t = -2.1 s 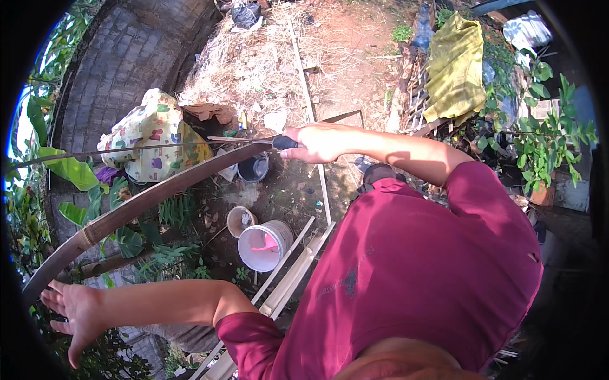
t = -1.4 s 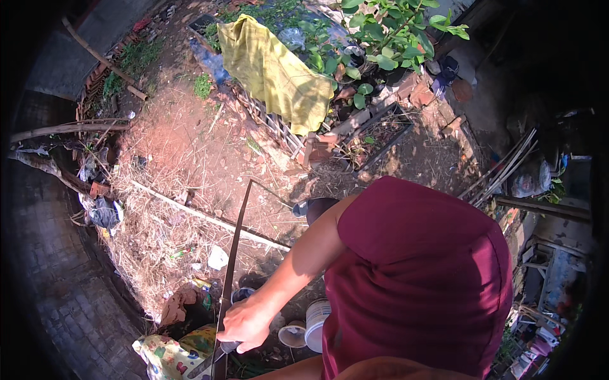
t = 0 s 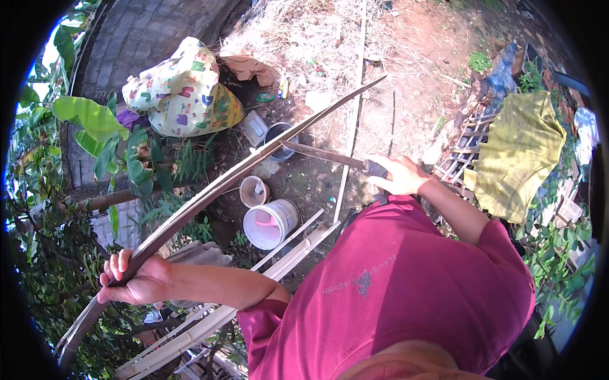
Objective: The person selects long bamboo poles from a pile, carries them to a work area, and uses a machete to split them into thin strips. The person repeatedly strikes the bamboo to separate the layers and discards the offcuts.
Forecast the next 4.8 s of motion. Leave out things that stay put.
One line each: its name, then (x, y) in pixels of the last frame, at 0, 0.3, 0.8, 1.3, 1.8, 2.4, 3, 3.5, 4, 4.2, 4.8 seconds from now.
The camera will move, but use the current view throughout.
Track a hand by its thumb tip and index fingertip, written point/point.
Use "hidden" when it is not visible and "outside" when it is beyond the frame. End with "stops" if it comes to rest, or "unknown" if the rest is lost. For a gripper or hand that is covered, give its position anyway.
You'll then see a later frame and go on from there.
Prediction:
machete: (338, 159) (338, 163) (398, 110) (397, 99) (349, 124) (368, 160) (356, 159) (378, 128) (337, 133) (332, 136) (334, 147)
long bamboo strip: (205, 197) (211, 201) (263, 233) (308, 253) (325, 264) (346, 279) (347, 212) (326, 191) (336, 186) (339, 191) (335, 185)
left hand: (101, 303)/(105, 283) (105, 308)/(109, 290) (130, 366)/(131, 358) outside outside (325, 360)/(330, 355) (340, 214)/(338, 210) (328, 192)/(335, 196) (337, 190)/(344, 193) (340, 195)/(345, 197) (333, 175)/(339, 178)
right hand: (373, 182)/(367, 158) (373, 182)/(366, 157) (409, 129)/(413, 121) (390, 122)/(392, 127) (339, 137)/(338, 140) (356, 170)/(355, 171) (345, 177)/(343, 179) (376, 142)/(377, 144) (351, 143)/(349, 132) (348, 147)/(343, 137) (350, 152)/(344, 144)

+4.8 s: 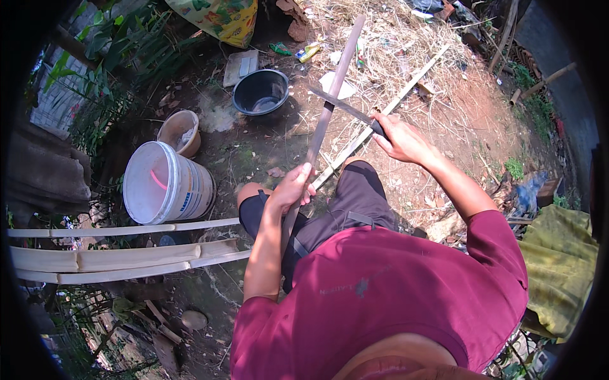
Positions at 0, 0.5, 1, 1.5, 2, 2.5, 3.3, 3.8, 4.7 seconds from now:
machete: (352, 111) (318, 129) (396, 20) (315, 140) (411, 26) (328, 112) (329, 126) (343, 57) (302, 86)
long bamboo strip: (301, 185) (295, 173) (290, 199) (291, 162) (288, 185) (297, 160) (294, 168) (285, 198) (198, 260)
left hand: (309, 166)/(314, 179) (304, 174)/(300, 178) (298, 202)/(294, 207) (298, 163)/(292, 165) (294, 183)/(291, 187) (293, 159)/(299, 174) (290, 165)/(296, 177) (280, 197)/(287, 209) (238, 197)/(221, 198)
right hand: (374, 137)/(372, 118) (355, 133)/(352, 119) (401, 36)/(409, 35) (346, 152)/(344, 135) (416, 43)/(422, 41) (361, 125)/(354, 105) (363, 132)/(358, 115) (376, 65)/(379, 60) (319, 118)/(320, 109)

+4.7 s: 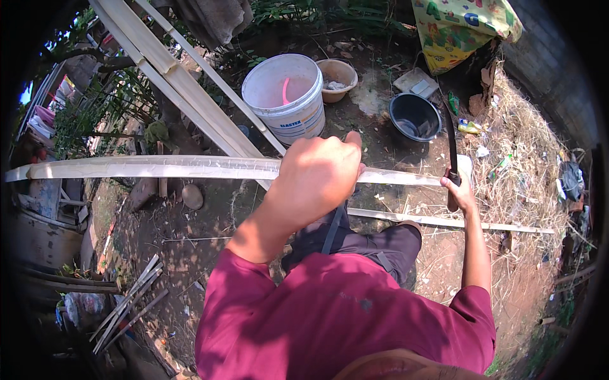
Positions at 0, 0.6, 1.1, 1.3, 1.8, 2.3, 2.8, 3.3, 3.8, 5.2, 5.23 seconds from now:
machete: (452, 147) (460, 187) (445, 185) (466, 224) (452, 273) (450, 245) (398, 214) (452, 189) (446, 198) (504, 204) (503, 205)
long bamboo strip: (266, 169) (313, 56) (489, 123) (519, 126) (470, 144) (397, 198) (376, 211) (381, 212) (378, 211) (365, 206) (365, 207)
left hand: (361, 168)/(351, 155) (423, 247)/(397, 200) (462, 167)/(466, 157) (504, 137)/(505, 133) (468, 144)/(458, 153) (406, 192)/(397, 187) (375, 211)/(368, 220) (374, 214)/(368, 225) (369, 209)/(360, 221) (338, 216)/(336, 206) (345, 216)/(345, 200)
right hand: (440, 181)/(446, 175) (440, 202)/(440, 202) (431, 186)/(429, 193) (455, 219)/(450, 224) (438, 269)/(434, 273) (438, 251)/(438, 254) (407, 237)/(416, 228) (453, 208)/(459, 205) (444, 216)/(450, 211) (500, 201)/(498, 210) (497, 202)/(493, 210)

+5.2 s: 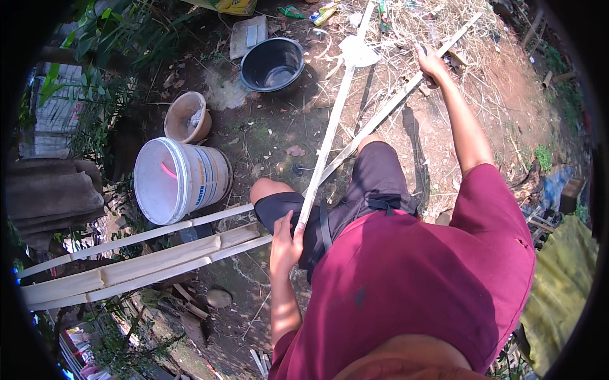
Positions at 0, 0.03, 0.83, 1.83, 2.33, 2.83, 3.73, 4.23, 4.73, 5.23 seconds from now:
machete: (420, 43) (420, 45) (341, 129) (422, 16) (350, 111) (414, 28) (340, 126) (377, 58) (367, 77) (347, 134)
long bamboo strip: (312, 190) (313, 191) (311, 173) (306, 192) (307, 183) (304, 177) (315, 173) (319, 158) (331, 141) (316, 172)
left hand: (302, 224)/(293, 216) (306, 217)/(292, 205) (316, 184)/(319, 194) (306, 218)/(300, 212) (306, 193)/(303, 177) (296, 220)/(294, 214) (304, 209)/(301, 216) (287, 246)/(283, 247) (322, 162)/(318, 166) (313, 180)/(317, 195)
right hand: (414, 45)/(420, 52) (412, 48)/(417, 57) (365, 141)/(364, 127) (413, 24)/(422, 26) (366, 135)/(368, 121) (413, 43)/(420, 43) (365, 130)/(366, 117) (378, 78)/(384, 72) (378, 92)/(386, 87) (373, 135)/(376, 126)

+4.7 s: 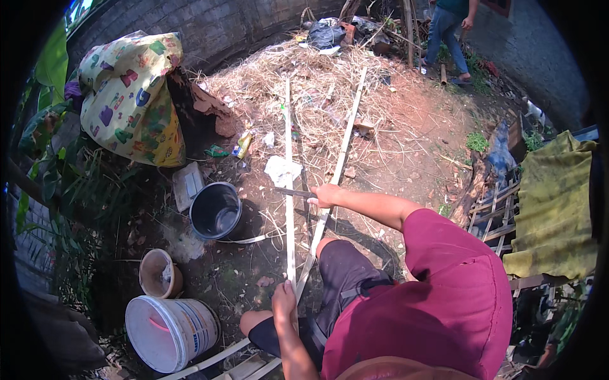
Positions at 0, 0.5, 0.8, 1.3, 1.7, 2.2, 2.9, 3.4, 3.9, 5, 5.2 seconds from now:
machete: (299, 193) (301, 251) (300, 225) (313, 176) (332, 161) (306, 286) (299, 232) (306, 193) (298, 246) (310, 207) (296, 238)
long bamboo strip: (291, 261) (289, 293) (292, 304) (295, 316) (292, 326) (289, 297) (291, 310) (291, 317) (289, 317) (291, 335) (291, 335)
left hand: (291, 282)/(290, 286) (289, 301)/(298, 311) (290, 311)/(298, 323) (291, 342)/(300, 354) (291, 343)/(288, 346) (292, 301)/(295, 308) (296, 319)/(300, 325) (296, 317)/(288, 312) (293, 318)/(289, 307) (294, 341)/(301, 349) (295, 359)/(305, 366)
right hand: (313, 202)/(318, 193) (323, 242)/(322, 232) (323, 233)/(319, 223) (320, 198)/(321, 190) (333, 169)/(341, 164) (328, 282)/(324, 272) (318, 224)/(314, 215) (319, 203)/(321, 196) (318, 245)/(315, 238) (321, 220)/(321, 212) (316, 224)/(314, 216)

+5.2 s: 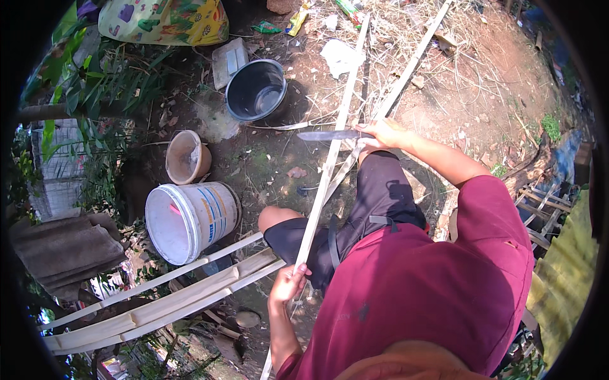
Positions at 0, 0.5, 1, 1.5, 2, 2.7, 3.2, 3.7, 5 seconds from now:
machete: (340, 135) (364, 105) (343, 140) (383, 63) (339, 105) (371, 37) (375, 54) (324, 127) (319, 164)
long bamboo strip: (306, 242) (330, 213) (317, 199) (316, 221) (306, 235) (312, 239) (322, 230) (308, 195) (307, 201)
left hand: (302, 270)/(309, 279) (329, 209)/(327, 211) (315, 186)/(325, 197) (310, 215)/(317, 229) (296, 253)/(303, 266) (295, 296)/(300, 305) (325, 233)/(311, 223) (315, 185)/(319, 189) (316, 192)/(315, 176)
right hand: (366, 126)/(366, 116) (375, 118)/(377, 111) (369, 152)/(373, 142) (389, 79)/(393, 72) (367, 113)/(366, 99) (393, 46)/(401, 39) (390, 72)/(395, 63) (355, 146)/(352, 127) (352, 155)/(349, 137)

